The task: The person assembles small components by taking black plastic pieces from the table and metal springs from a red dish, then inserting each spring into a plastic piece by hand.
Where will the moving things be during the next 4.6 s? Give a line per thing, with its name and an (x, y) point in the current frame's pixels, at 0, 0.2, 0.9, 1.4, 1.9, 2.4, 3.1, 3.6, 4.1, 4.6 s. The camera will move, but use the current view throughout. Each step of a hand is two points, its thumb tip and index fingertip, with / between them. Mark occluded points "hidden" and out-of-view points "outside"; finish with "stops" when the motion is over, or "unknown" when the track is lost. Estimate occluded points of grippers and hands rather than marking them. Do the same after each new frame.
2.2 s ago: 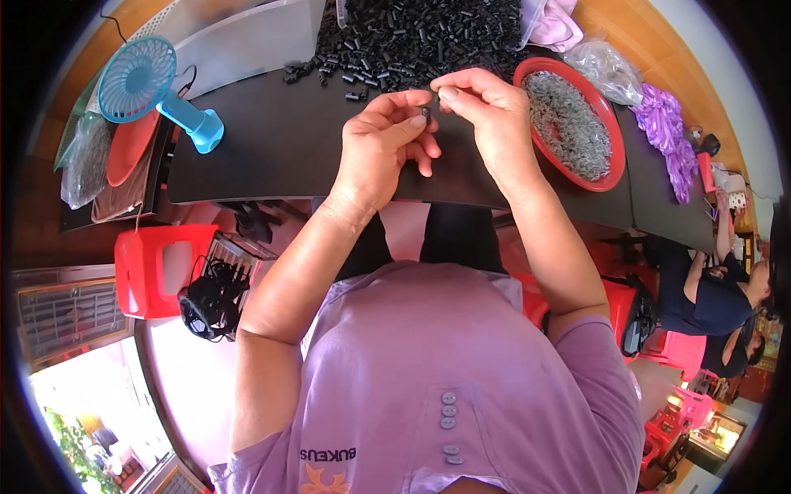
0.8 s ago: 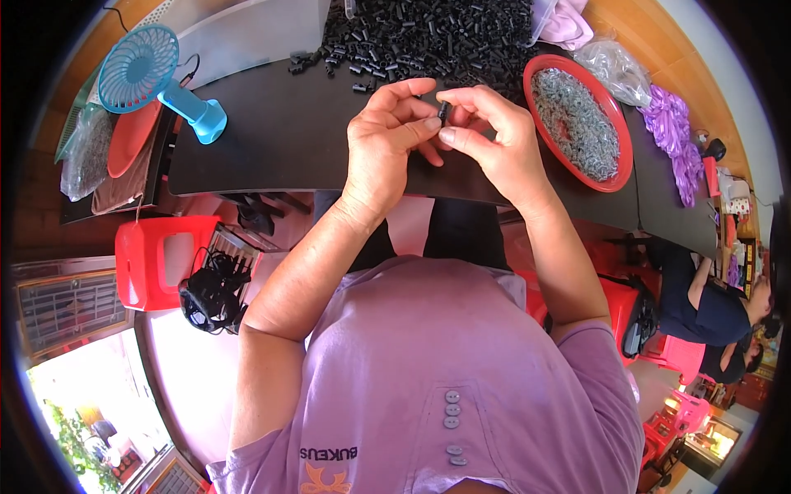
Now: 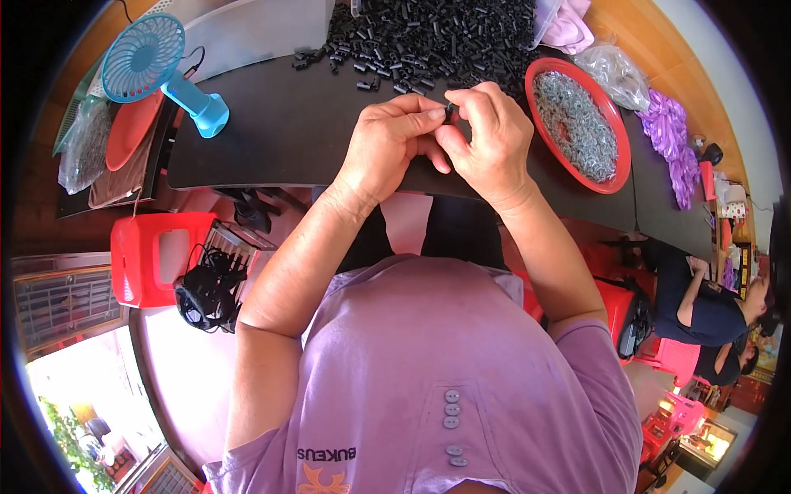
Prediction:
left hand: (434, 108)/(448, 115) (433, 106)/(449, 116) (430, 107)/(445, 115) (432, 105)/(437, 107) (431, 110)/(440, 112) (438, 116)/(450, 120) (428, 101)/(437, 107) (431, 108)/(434, 111) (442, 117)/(443, 115) (436, 111)/(434, 108)
right hand: (447, 124)/(454, 100) (447, 123)/(455, 104) (443, 112)/(450, 111) (441, 134)/(442, 99) (444, 126)/(444, 101) (453, 129)/(455, 109) (440, 118)/(441, 95) (450, 118)/(447, 101) (451, 103)/(448, 104) (441, 136)/(453, 107)

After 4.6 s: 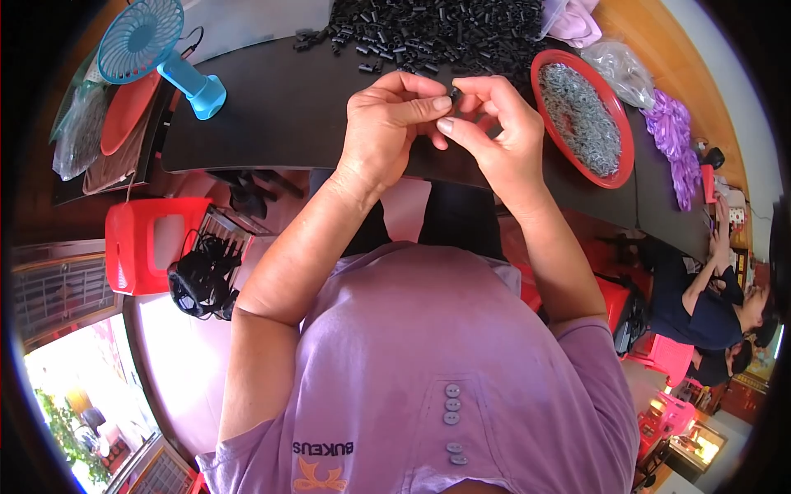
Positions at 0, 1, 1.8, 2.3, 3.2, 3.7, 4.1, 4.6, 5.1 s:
black plastic piece: (454, 98) (454, 108) (455, 110) (456, 110) (453, 115) (453, 111) (452, 113) hidden hidden
left hand: (441, 96)/(439, 93) (441, 103)/(450, 109) (437, 102)/(448, 105) (438, 103)/(451, 108) (445, 106)/(451, 112) (429, 98)/(449, 106) (433, 98)/(449, 107) outside (430, 64)/(435, 51)
right hand: (445, 121)/(459, 93) (443, 124)/(454, 94) (449, 123)/(462, 96) (437, 122)/(462, 97) (447, 120)/(466, 113) (442, 118)/(467, 106) (442, 119)/(468, 115) (572, 105)/(585, 96) (575, 112)/(580, 110)

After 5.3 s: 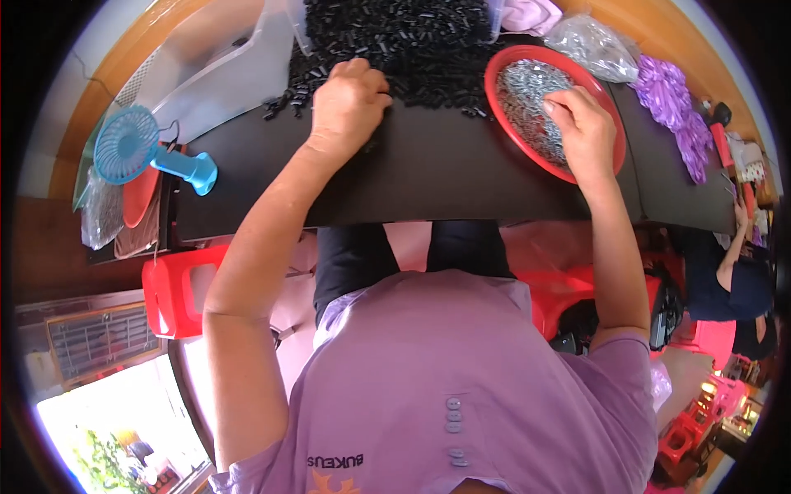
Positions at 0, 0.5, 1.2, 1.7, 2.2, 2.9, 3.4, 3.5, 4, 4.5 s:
black plastic piece: hidden hidden (411, 145) (407, 138) (410, 137) (408, 137) (397, 158) (404, 166) (410, 173) (388, 153)
left hand: (384, 97)/(380, 88) (410, 129)/(420, 118) (407, 151)/(413, 136) (402, 143)/(411, 135) (405, 142)/(408, 135) (402, 139)/(405, 136) (393, 161)/(402, 157) (396, 170)/(404, 164) (404, 181)/(410, 173) (383, 158)/(392, 151)
right hand: (546, 106)/(549, 100) (545, 93)/(538, 92) (539, 103)/(540, 95) (528, 96)/(529, 92) (429, 129)/(433, 125) (425, 127)/(423, 115) (413, 156)/(408, 143) (432, 125)/(429, 116) (395, 101)/(387, 94) (397, 96)/(388, 84)

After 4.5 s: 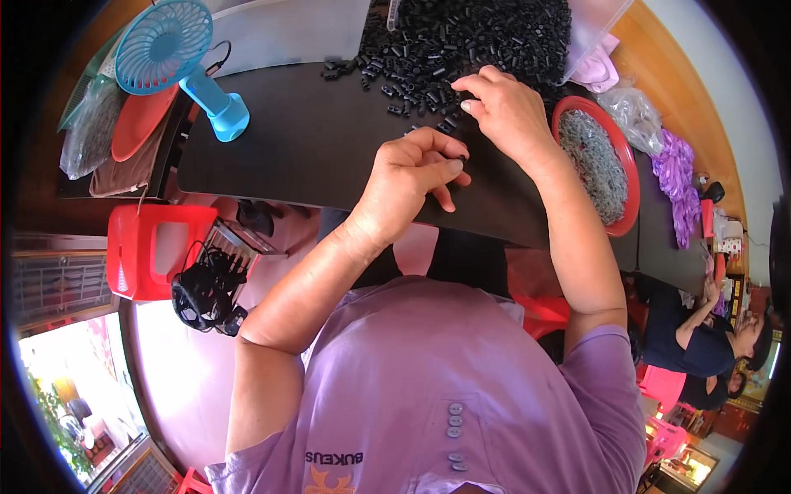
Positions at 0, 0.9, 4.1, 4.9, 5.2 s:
black plastic piece: (461, 159) (464, 170) (461, 177) stops
left hand: (456, 162)/(463, 158) (460, 172)/(469, 168) (456, 179)/(466, 174) stops
right hand: (468, 104)/(462, 88) (461, 83)/(459, 77) (478, 82)/(481, 81) (472, 105)/(467, 100) (469, 110)/(465, 104)

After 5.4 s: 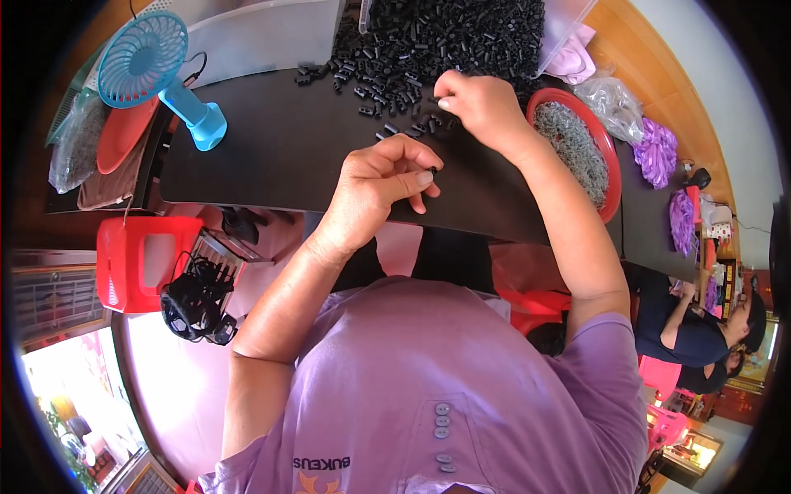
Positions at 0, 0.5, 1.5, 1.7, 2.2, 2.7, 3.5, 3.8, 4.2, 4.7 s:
black plastic piece: (431, 172) (427, 169) (341, 201) (221, 223) hidden hidden hidden hidden hidden hidden
blue handheld fan: (162, 82) (162, 82) (162, 82) (162, 82) (164, 79) (144, 87) (135, 91) (139, 89) (140, 84) (142, 82)
handful of black plastic pieces: hidden (520, 97) (473, 93) (467, 91) (469, 100) (463, 107) stops
left hand: (427, 174)/(436, 168) (419, 171)/(430, 165) (327, 193)/(337, 190) (223, 172)/(234, 171) (201, 110)/(181, 107) (188, 103)/(184, 99) (175, 106)/(172, 95) (177, 105)/(174, 101) (179, 100)/(175, 94) (175, 98)/(176, 95)
right hand: (444, 96)/(441, 91) (546, 60)/(528, 73) (477, 47)/(472, 75) (473, 46)/(462, 66) (469, 53)/(468, 76) (457, 60)/(459, 81) (455, 60)/(457, 83) (454, 62)/(459, 83) (456, 62)/(460, 84) (444, 64)/(443, 86)

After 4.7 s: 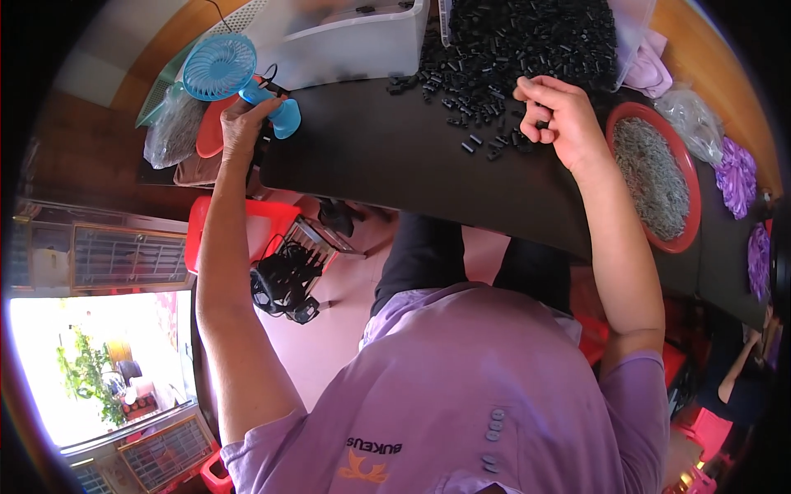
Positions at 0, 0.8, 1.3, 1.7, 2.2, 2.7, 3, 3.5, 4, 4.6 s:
black plastic piece: hidden hidden hidden (497, 197) (533, 182) (530, 165) (517, 175) (524, 169) (531, 163) (534, 176)
handful of black plastic pieces: (543, 123) (580, 140) (606, 155) hidden hidden hidden hidden hidden hidden hidden
left hand: (274, 99)/(274, 96) (276, 103)/(269, 92) (311, 137)/(314, 125) (504, 169)/(516, 163) (518, 191)/(543, 155) (489, 114)/(538, 126) (484, 114)/(538, 130) (470, 113)/(531, 125) (493, 130)/(541, 144) (520, 168)/(531, 167)
right hand: (522, 77)/(524, 98) (497, 99)/(504, 91) (602, 114)/(591, 124) (695, 124)/(698, 130) (676, 129)/(665, 108) (599, 144)/(601, 130) (534, 175)/(526, 160) (523, 175)/(516, 159) (540, 157)/(544, 157) (544, 171)/(547, 168)

